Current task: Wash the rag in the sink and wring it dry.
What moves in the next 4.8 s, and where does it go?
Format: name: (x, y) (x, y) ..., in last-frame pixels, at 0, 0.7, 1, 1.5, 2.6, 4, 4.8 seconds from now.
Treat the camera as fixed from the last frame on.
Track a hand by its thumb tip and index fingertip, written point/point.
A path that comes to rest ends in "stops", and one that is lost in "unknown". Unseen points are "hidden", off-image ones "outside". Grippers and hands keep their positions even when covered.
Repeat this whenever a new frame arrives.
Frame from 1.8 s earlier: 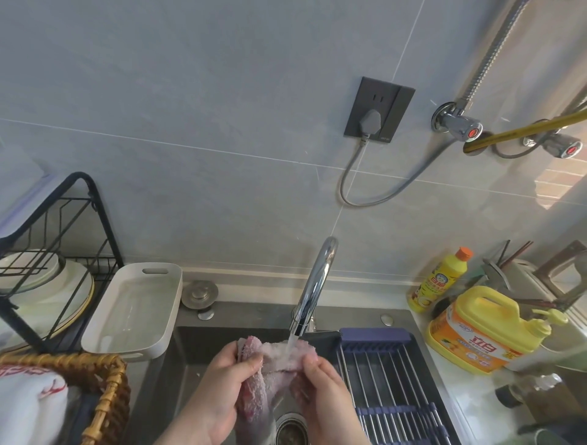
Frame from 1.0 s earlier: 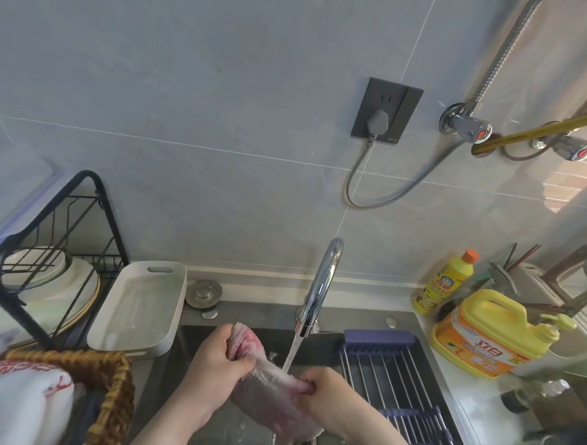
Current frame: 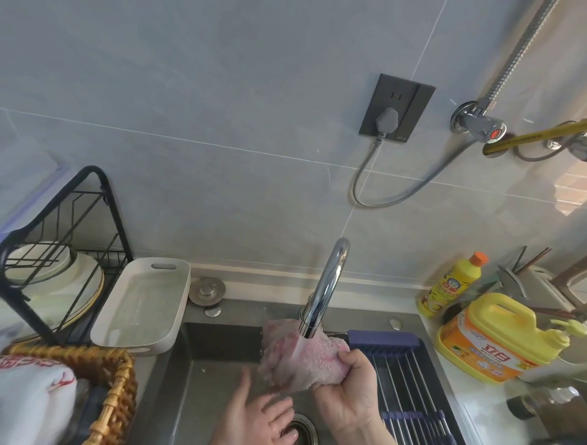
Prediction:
pink and white striped rag: (301, 358) (305, 372) (293, 374) (296, 383) (286, 397) (276, 393) (281, 388)
left hand: (247, 363)/(290, 395) (276, 380)/(279, 361) (270, 361)/(290, 368) (279, 377)/(289, 354) (274, 401)/(276, 372) (260, 367)/(266, 346) (252, 347)/(258, 336)
right hand: (328, 357)/(324, 335) (326, 355)/(328, 352) (308, 375)/(309, 351) (309, 391)/(289, 378) (295, 377)/(292, 362) (286, 386)/(306, 402) (293, 394)/(300, 388)

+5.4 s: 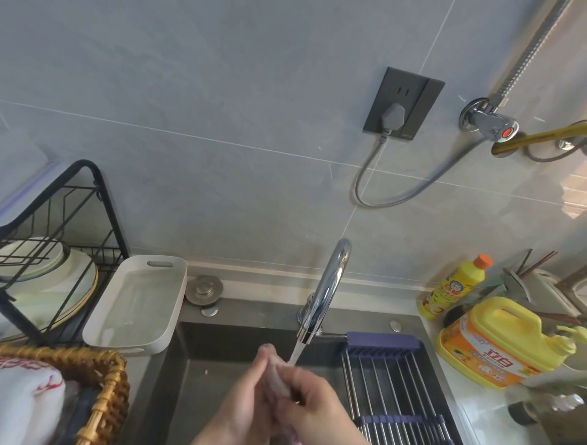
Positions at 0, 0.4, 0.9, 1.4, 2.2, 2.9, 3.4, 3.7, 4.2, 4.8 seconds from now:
pink and white striped rag: (278, 390) (275, 393) (276, 401) (277, 396) (266, 401) (272, 398) (263, 375) (267, 390) (276, 392) (276, 397)
left hand: (278, 352)/(296, 371) (285, 401)/(308, 376) (254, 399)/(290, 389) (244, 347)/(271, 357) (251, 394)/(251, 381) (261, 394)/(262, 344) (269, 375)/(269, 335) (272, 388)/(275, 351) (280, 392)/(286, 359) (275, 392)/(283, 356)
right hand: (274, 404)/(258, 384) (297, 423)/(289, 401) (294, 383)/(288, 370) (306, 400)/(289, 364) (289, 417)/(303, 398) (296, 395)/(294, 377) (301, 348)/(304, 345) (307, 334)/(303, 330) (341, 337)/(338, 332) (347, 329)/(348, 329)

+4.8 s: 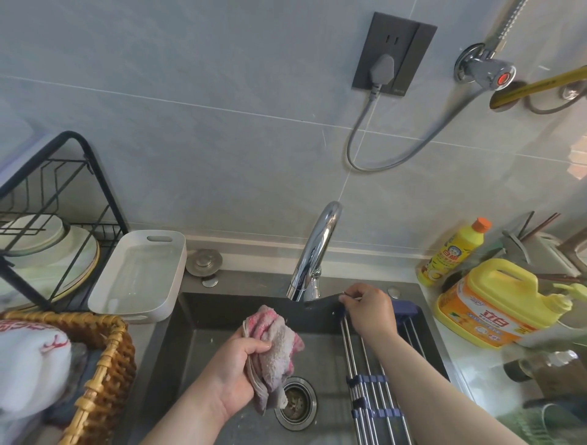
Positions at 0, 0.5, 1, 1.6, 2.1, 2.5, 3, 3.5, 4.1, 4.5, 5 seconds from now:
pink and white striped rag: (271, 354) (287, 378) (348, 428) (381, 419) outside (419, 428) (412, 398) (428, 365) (396, 342) (369, 364) (375, 326)
left hand: (270, 350)/(278, 317) (298, 372)/(306, 341) (330, 358)/(342, 347) (380, 319)/(413, 326) (361, 339)/(359, 348) (385, 347)/(363, 317) (373, 284)/(399, 274) (453, 211)/(484, 205) (239, 255)/(257, 238) (283, 361)/(293, 375) (423, 388)/(375, 317)
right hand: (343, 294)/(344, 294) (312, 339)/(280, 363) (387, 370)/(381, 365) (449, 358)/(443, 311) (479, 305)/(490, 287) (486, 281)/(524, 277) (465, 260)/(450, 235) (418, 420)/(371, 335) (436, 363)/(427, 352) (409, 334)/(383, 308) (381, 277)/(367, 240)

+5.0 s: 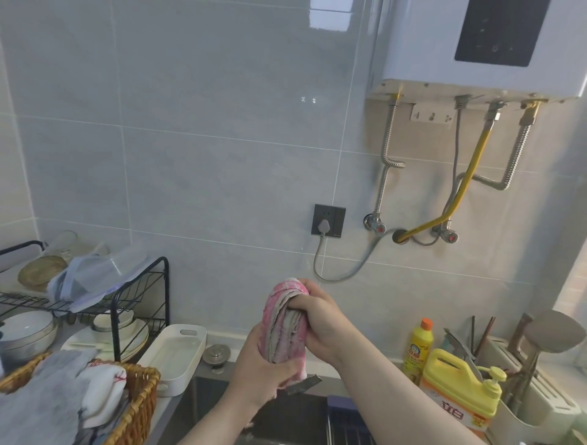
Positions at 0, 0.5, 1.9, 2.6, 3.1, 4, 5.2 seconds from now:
pink and white striped rag: (284, 330) (289, 326) (305, 357) (274, 369) (270, 380) (256, 373) (267, 375)
left hand: (307, 365)/(289, 332) (271, 322)/(276, 292) (293, 394)/(298, 358) (269, 382)/(294, 390) (257, 387)/(261, 375) (248, 402)/(259, 395) (257, 400)/(255, 395)
right hand: (285, 305)/(280, 290) (301, 347)/(295, 327) (316, 342)/(306, 335) (278, 342)/(264, 336) (283, 334)/(257, 368) (255, 356)/(257, 349) (274, 367)/(270, 361)

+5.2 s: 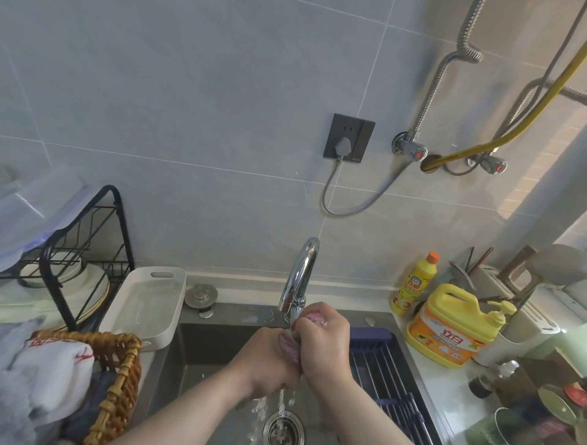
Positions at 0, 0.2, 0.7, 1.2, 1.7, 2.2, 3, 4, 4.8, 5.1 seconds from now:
pink and white striped rag: (293, 342) (286, 340) (288, 333) (288, 343) (287, 346) (299, 331) (287, 348) (284, 356) (346, 392) (404, 441)
left hand: (284, 374)/(281, 369) (283, 385)/(284, 371) (274, 349)/(275, 333) (287, 348)/(286, 343) (273, 394)/(282, 383) (306, 348)/(300, 330) (290, 363)/(285, 356) (282, 382)/(296, 375) (324, 376)/(318, 354) outside/(390, 402)
right hand: (299, 332)/(294, 325) (297, 328)/(287, 322) (295, 305)/(288, 308) (298, 326)/(296, 326) (298, 332)/(294, 330) (308, 319)/(292, 309) (293, 334)/(288, 326) (295, 330)/(291, 325) (369, 378)/(372, 355) (457, 361)/(433, 365)

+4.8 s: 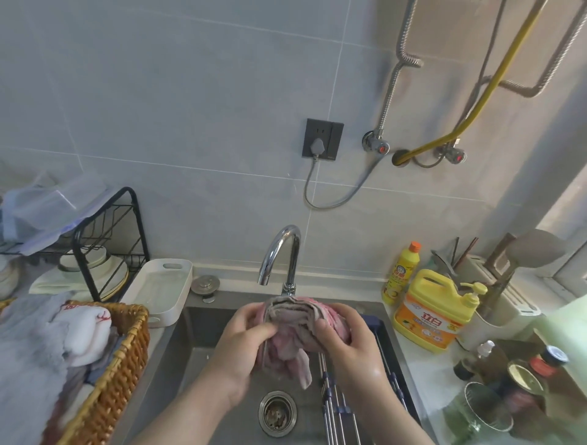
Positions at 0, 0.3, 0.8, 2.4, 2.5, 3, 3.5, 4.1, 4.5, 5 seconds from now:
pink and white striped rag: (295, 335) (329, 362) (410, 404) (422, 425) (412, 416) (397, 395) (440, 353) (470, 358) (437, 359) (456, 352)
left hand: (279, 323)/(277, 308) (309, 366)/(324, 336) (323, 309)/(303, 328) (414, 355)/(429, 320) (381, 337)/(394, 298) (423, 296)/(477, 222) (472, 128)/(515, 63) (414, 346)/(381, 365) (384, 320)/(404, 342) (313, 217)/(351, 234)
right hand: (311, 321)/(320, 308) (370, 299)/(361, 310) (411, 346)/(395, 335) (462, 383)/(424, 371) (467, 371)/(439, 373) (448, 380)/(435, 383) (467, 372)/(390, 358) (579, 332)/(524, 250) (524, 299)/(465, 263) (572, 288)/(558, 261)

